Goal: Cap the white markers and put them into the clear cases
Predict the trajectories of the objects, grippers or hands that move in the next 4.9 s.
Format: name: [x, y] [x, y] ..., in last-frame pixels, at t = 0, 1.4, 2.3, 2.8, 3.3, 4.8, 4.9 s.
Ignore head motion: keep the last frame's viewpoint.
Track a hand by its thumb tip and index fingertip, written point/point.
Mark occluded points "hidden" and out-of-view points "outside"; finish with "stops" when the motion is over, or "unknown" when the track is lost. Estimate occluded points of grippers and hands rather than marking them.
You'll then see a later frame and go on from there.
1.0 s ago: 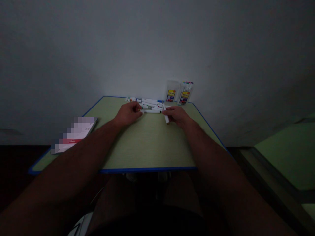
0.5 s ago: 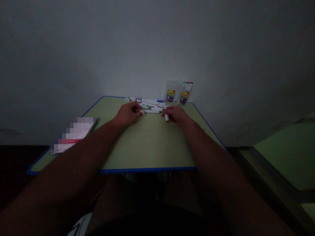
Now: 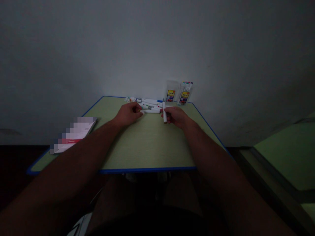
white marker with pale end: [164, 113] [164, 113] [164, 115] [163, 115] [160, 115] stops
right hand: [163, 111]/[161, 112] [162, 110]/[163, 113] [161, 111]/[162, 114] [160, 113]/[162, 116] [160, 114]/[161, 117] stops

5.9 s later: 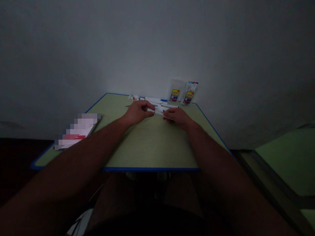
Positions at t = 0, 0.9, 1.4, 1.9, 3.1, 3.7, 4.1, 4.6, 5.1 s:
white marker with pale end: [160, 114] [156, 110] stops
white marker cap: [148, 110] [144, 109] stops
right hand: [162, 114]/[164, 116] [161, 114]/[160, 108] [168, 109]/[167, 108] [169, 109]/[169, 108] [171, 109]/[172, 110] [171, 109]/[173, 109] [169, 108]/[171, 106] [169, 111]/[171, 107] [167, 110]/[169, 107]

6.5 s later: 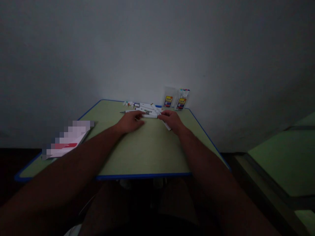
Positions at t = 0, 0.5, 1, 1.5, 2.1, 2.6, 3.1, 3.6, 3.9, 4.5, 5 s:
white marker with pale end: [162, 119] [165, 116] [168, 115] [175, 108] [196, 83] [195, 82] [191, 90] [188, 96] [186, 95] hidden hidden
white marker cap: [156, 110] [168, 106] [175, 106] hidden hidden hidden hidden hidden hidden hidden hidden
left hand: [144, 123]/[145, 114] [145, 127]/[147, 122] stops
right hand: [157, 117]/[159, 117] [164, 115]/[169, 105] [168, 112]/[175, 102] [183, 99]/[186, 97] [208, 71]/[210, 68] [205, 67]/[206, 66] unknown

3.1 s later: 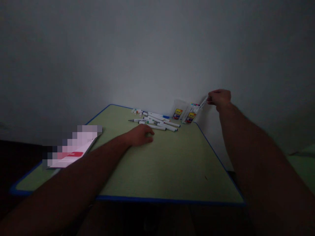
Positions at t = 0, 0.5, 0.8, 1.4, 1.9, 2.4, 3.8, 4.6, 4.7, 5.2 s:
white marker with pale end: [202, 105] [197, 110] [196, 110] hidden hidden hidden hidden hidden hidden hidden

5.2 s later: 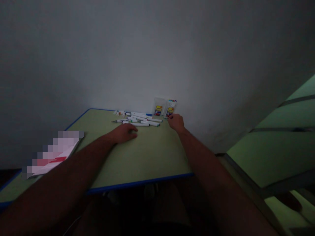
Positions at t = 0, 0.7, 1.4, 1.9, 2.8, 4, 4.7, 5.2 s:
white marker with dark end: [140, 125] [140, 125] [140, 125] [140, 125] [139, 127] [143, 129] [142, 130] [150, 128]
left hand: [137, 135]/[137, 132] [137, 135]/[137, 132] [120, 123]/[119, 122] [114, 125]/[117, 120] [116, 124]/[119, 121] [122, 128]/[124, 124] [122, 127]/[123, 124] [127, 126]/[126, 120]
right hand: [170, 119]/[168, 120] [168, 105]/[167, 105] [157, 120]/[154, 119] [148, 127]/[145, 122] [145, 130]/[141, 125] [150, 131]/[146, 129] [146, 131]/[146, 131] [148, 128]/[148, 124]

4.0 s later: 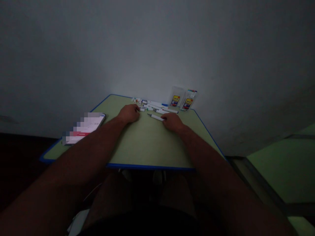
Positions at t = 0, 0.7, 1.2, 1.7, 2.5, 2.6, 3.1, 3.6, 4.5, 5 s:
white marker with dark end: [157, 118] [156, 119] [164, 117] stops
white cap with dark tip: [142, 109] [142, 109] [141, 110] [141, 111] [142, 112] [143, 111] [146, 112] stops
right hand: [164, 121]/[160, 119] [161, 120]/[160, 120] [163, 117]/[163, 113] [162, 115]/[163, 113] [162, 115]/[163, 113] [162, 115]/[163, 113] [162, 116]/[163, 114] [164, 116]/[163, 110] stops

